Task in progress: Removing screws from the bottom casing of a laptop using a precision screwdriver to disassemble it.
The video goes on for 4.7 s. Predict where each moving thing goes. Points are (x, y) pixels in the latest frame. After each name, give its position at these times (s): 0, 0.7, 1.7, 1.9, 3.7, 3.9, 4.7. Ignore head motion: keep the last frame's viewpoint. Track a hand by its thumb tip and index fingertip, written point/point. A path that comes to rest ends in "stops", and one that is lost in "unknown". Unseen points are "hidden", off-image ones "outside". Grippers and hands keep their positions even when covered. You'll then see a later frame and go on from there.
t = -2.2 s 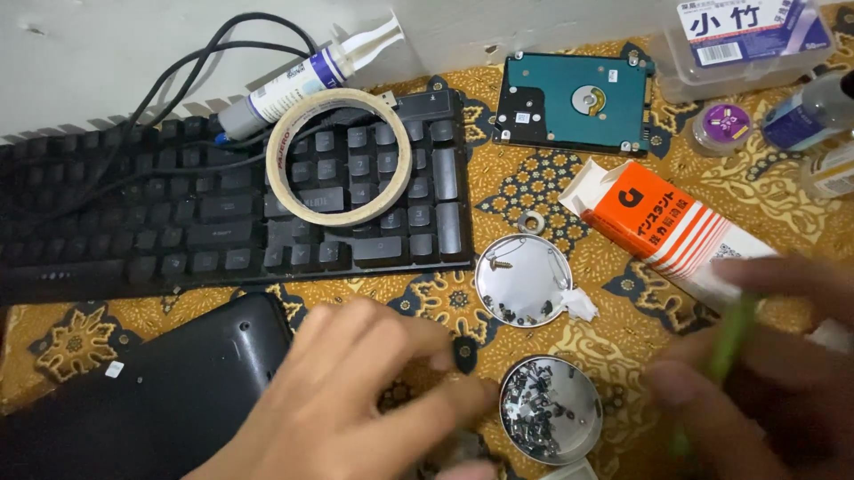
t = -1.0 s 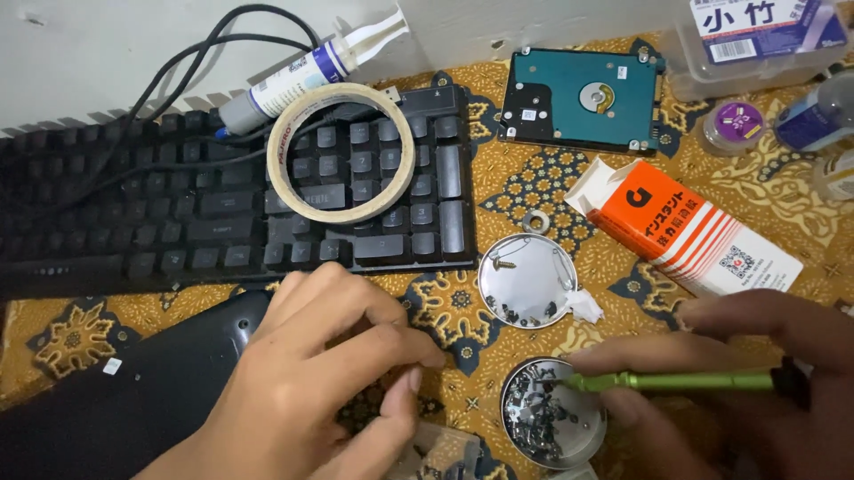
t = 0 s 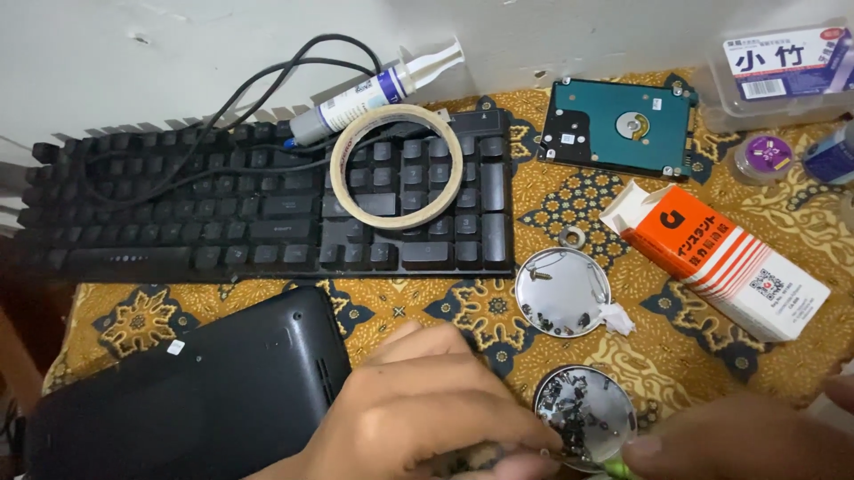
green precision screwdriver: (619, 468) (757, 435) hidden hidden hidden hidden (743, 401)
left hand: (557, 456)/(558, 445) (566, 418)/(568, 392) (559, 434)/(556, 430) (565, 430)/(584, 382) (555, 404)/(550, 388) (535, 375)/(522, 382) (564, 419)/(572, 379)
right hand: (685, 408)/(664, 383) (707, 417)/(723, 466) unknown

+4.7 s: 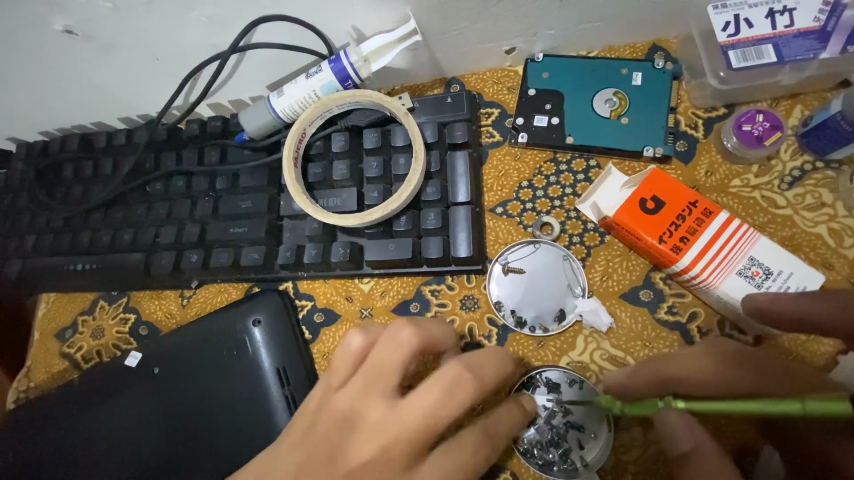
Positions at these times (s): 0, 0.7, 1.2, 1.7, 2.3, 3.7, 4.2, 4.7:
green precision screwdriver: (727, 407) (739, 411) hidden hidden (689, 408) (774, 436) outside outside
left hand: (528, 438)/(537, 394) (535, 457)/(532, 408) (533, 415)/(529, 417) (436, 399)/(483, 381) (439, 398)/(484, 388) outside outside outside
right hand: (699, 397)/(634, 362) (694, 402)/(650, 375) unknown

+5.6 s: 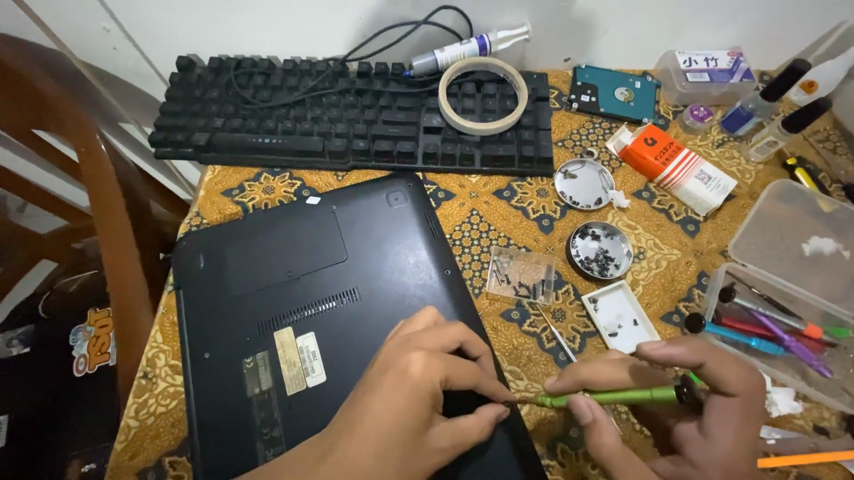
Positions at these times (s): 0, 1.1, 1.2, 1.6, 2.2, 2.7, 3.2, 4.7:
green precision screwdriver: (614, 396) (553, 403) (559, 397) (567, 395) (543, 396) (537, 404) (530, 424) (565, 389)
left hand: (509, 412)/(517, 401) (476, 410)/(497, 391) (478, 426)/(498, 390) (477, 424)/(498, 400) (474, 426)/(490, 387) (471, 432)/(493, 387) stops
right hand: (586, 393)/(650, 355) (540, 435)/(570, 361) (544, 429)/(588, 355) (566, 472)/(584, 376) (535, 453)/(548, 346) (561, 426)/(512, 387) (538, 427)/(503, 414) (528, 423)/(574, 328)

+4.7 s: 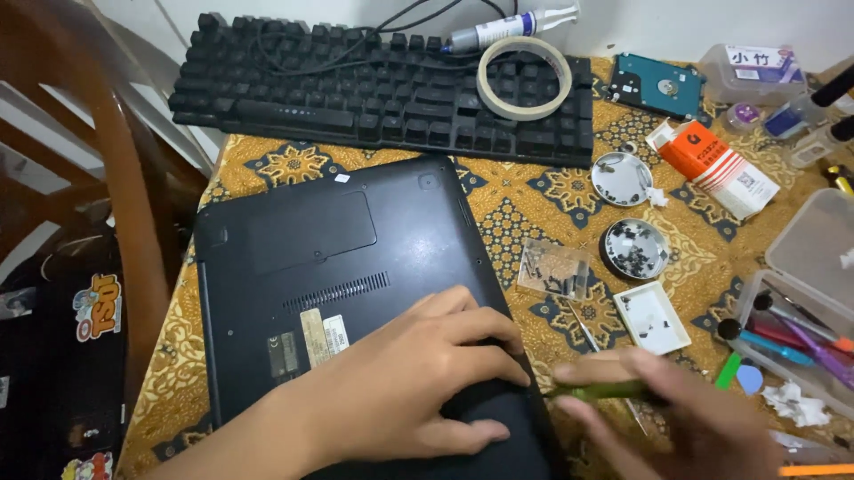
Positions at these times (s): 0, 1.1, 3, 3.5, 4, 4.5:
green precision screwdriver: (607, 391) (755, 211) (622, 323) (643, 281) (574, 178) (561, 188)
left hand: (504, 433)/(526, 383) (467, 330)/(486, 316) (457, 273)/(448, 241) (509, 291)/(462, 233) (512, 299)/(473, 245) (514, 301)/(475, 259)
right hand: (561, 421)/(626, 330) (713, 221)/(713, 198) (678, 340)/(579, 309) (710, 254)/(646, 250) (481, 210)/(474, 128) (500, 201)/(509, 130)

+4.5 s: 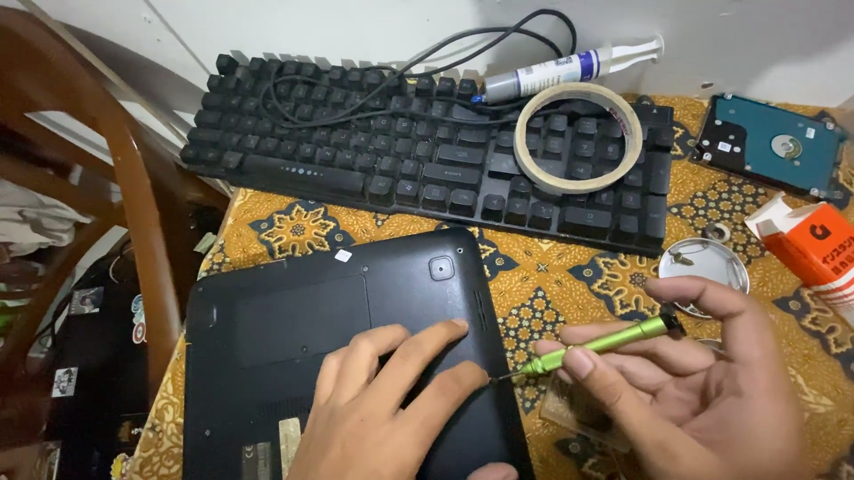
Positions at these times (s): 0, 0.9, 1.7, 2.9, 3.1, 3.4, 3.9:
green precision screwdriver: (594, 347) (620, 346) (627, 363) (628, 423) (624, 432) (618, 458) (625, 458)
left hand: (520, 465)/(481, 380) (517, 458)/(481, 373) (514, 456)/(480, 365) (492, 420)/(497, 409) (495, 420)/(499, 408) (488, 425)/(496, 412) (493, 430)/(498, 412)
right hand: (504, 354)/(531, 242) (597, 359)/(663, 288) (599, 379)/(676, 318) (605, 439)/(692, 349) (584, 442)/(684, 365) (600, 437)/(564, 413) (562, 436)/(561, 412)

